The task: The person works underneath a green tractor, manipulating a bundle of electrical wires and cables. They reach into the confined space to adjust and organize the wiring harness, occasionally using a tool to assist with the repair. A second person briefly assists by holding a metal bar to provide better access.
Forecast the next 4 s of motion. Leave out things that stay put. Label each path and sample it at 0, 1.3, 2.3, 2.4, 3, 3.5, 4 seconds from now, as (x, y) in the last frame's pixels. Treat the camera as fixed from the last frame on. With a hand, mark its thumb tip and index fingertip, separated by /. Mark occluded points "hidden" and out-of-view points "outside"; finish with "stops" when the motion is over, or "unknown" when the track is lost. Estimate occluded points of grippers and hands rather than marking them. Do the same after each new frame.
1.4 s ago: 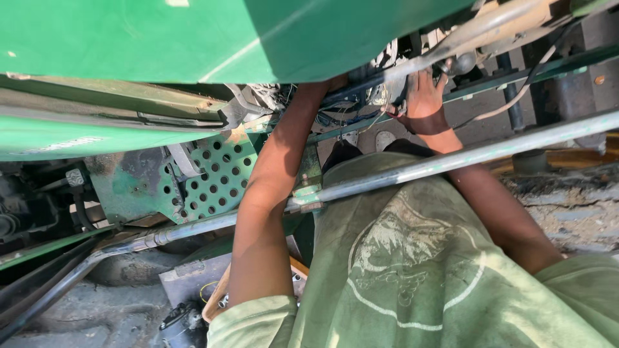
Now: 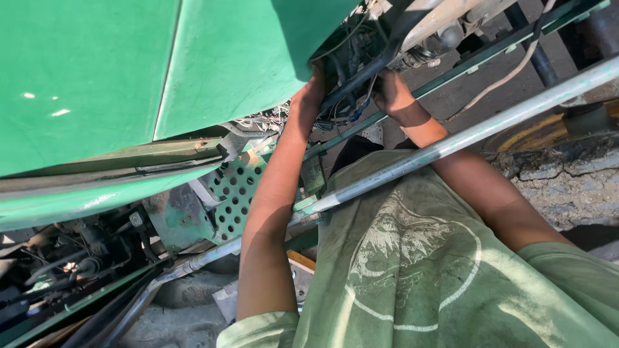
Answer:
black cylindrical starter motor: (360, 56) (365, 66) (366, 63) (365, 62) (369, 78) (365, 72) (369, 67)
left hand: (326, 72)/(323, 63) (340, 64)/(330, 56) (334, 72)/(325, 63) (336, 75)/(328, 65) (345, 75)/(336, 63) (351, 68)/(341, 55) (345, 76)/(335, 61)
right hand: (378, 65)/(372, 66) (396, 49)/(386, 59) (389, 57)/(386, 56) (396, 49)/(387, 54) (389, 43)/(377, 41) (374, 72)/(374, 65) (387, 59)/(378, 56)

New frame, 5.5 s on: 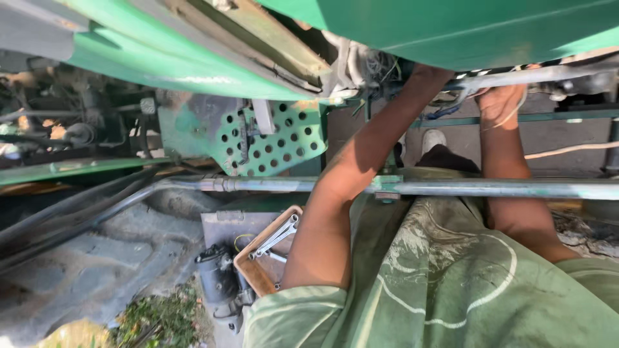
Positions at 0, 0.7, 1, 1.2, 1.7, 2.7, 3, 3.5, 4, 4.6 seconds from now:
black cylindrical starter motor: hidden hidden hidden hidden hidden (504, 41) (482, 46) (480, 36) (467, 51) (473, 51)
left hand: (471, 23)/(473, 2) (457, 27)/(464, 6) (449, 32)/(458, 13) (450, 37)/(460, 19) (438, 40)/(446, 25) (445, 55)/(451, 47) (448, 49)/(447, 41) (470, 43)/(466, 25) (462, 57)/(448, 48) (453, 57)/(448, 46)
right hand: (525, 50)/(517, 38) (534, 44)/(518, 29) (526, 48)/(507, 32) (516, 45)/(504, 37) (530, 61)/(511, 45) (567, 33)/(539, 15) (520, 30)/(499, 18) (501, 19)/(475, 24) (486, 31)/(459, 40) (500, 28)/(469, 40)

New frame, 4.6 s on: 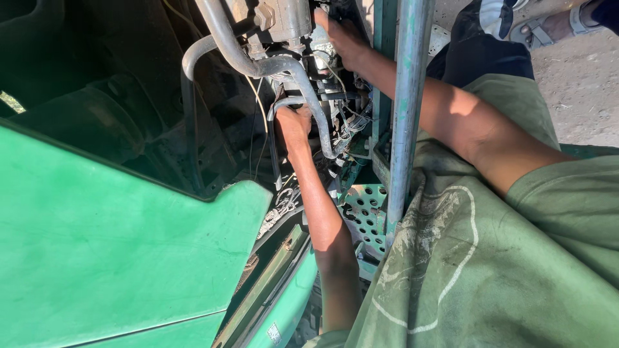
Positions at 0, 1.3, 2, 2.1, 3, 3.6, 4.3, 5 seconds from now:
black cylindrical starter motor: (323, 56) (313, 35) (326, 48) (327, 43) (331, 48) (345, 56) (369, 52) (369, 56)
left hand: (309, 105)/(300, 102) (305, 96)/(290, 86) (290, 84)/(283, 63) (291, 88)/(284, 61) (306, 108)/(305, 100) (325, 117)/(321, 119) (331, 105)/(325, 104) (335, 109)/(328, 107)
right hand: (316, 18)/(326, 22) (327, 6)/(325, 9) (336, 11)/(323, 34) (339, 8)/(327, 28) (340, 79)/(338, 30) (345, 84)/(357, 64) (364, 73)/(366, 48) (352, 38)/(357, 39)

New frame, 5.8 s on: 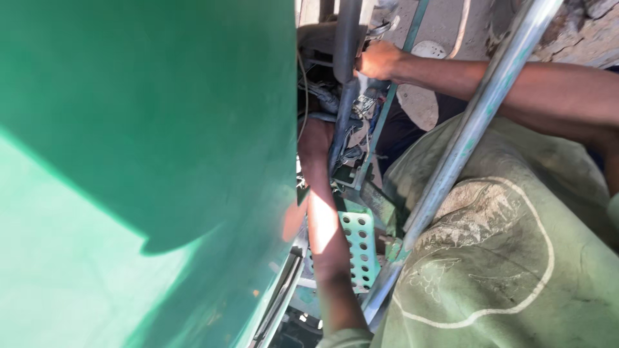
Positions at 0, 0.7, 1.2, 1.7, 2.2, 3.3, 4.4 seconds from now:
black cylindrical starter motor: (368, 85) (358, 72) (363, 76) (356, 85) (373, 81) (351, 76) (362, 68)
left hand: (327, 125)/(323, 125) (325, 119)/(316, 114) (326, 116)/(315, 110) (325, 111)/(310, 103) (330, 115)/(310, 104) (319, 113)/(299, 100) (311, 100)/(294, 85)
right hand: (350, 75)/(363, 65) (365, 98)/(388, 70) (365, 97)/(400, 75) (352, 100)/(380, 89) (364, 68)/(362, 72) (341, 67)/(340, 67) (352, 58)/(352, 48)

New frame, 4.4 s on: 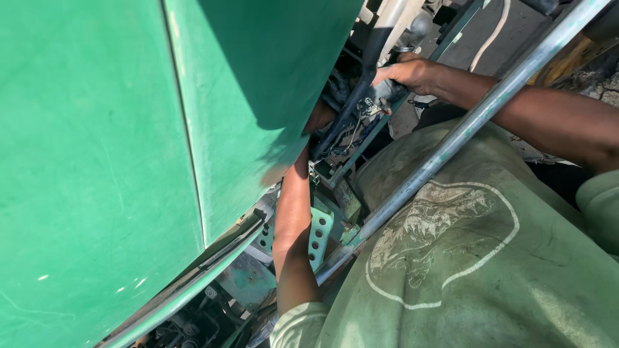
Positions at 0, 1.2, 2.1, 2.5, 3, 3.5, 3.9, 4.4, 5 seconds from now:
black cylindrical starter motor: (383, 91) (386, 58) (396, 18) outside outside outside (374, 5) (366, 50) (360, 53)
left hand: (331, 100)/(321, 82) (327, 84)/(324, 69) (360, 121)/(367, 111) (326, 96)/(330, 83) (329, 114)/(333, 100) (346, 115)/(350, 105) (390, 143)/(390, 134) (415, 134)/(402, 134) (372, 186)/(371, 179)
right hand: (378, 80)/(379, 73) (374, 102)/(376, 65) (358, 102)/(359, 82) (364, 92)/(365, 73) (361, 105)/(363, 84) (364, 118)/(359, 93) (362, 107)/(358, 74) (374, 113)/(366, 80) (539, 171)/(492, 170)

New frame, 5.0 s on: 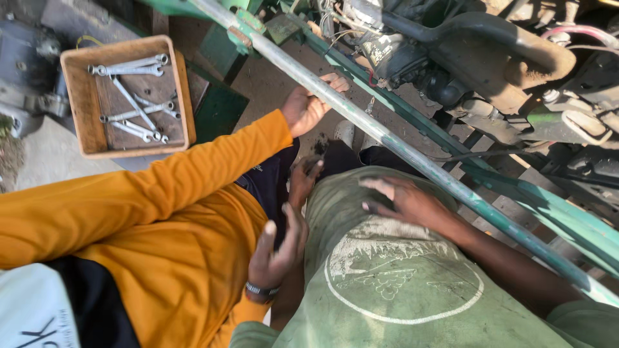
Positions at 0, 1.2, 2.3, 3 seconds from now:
left hand: (320, 80)/(330, 79) (384, 111)/(442, 121) (385, 149)/(442, 139) (392, 153)/(449, 155)
right hand: (367, 206)/(361, 179) (444, 280)/(453, 269) (463, 288)/(467, 279) (464, 278)/(463, 270)

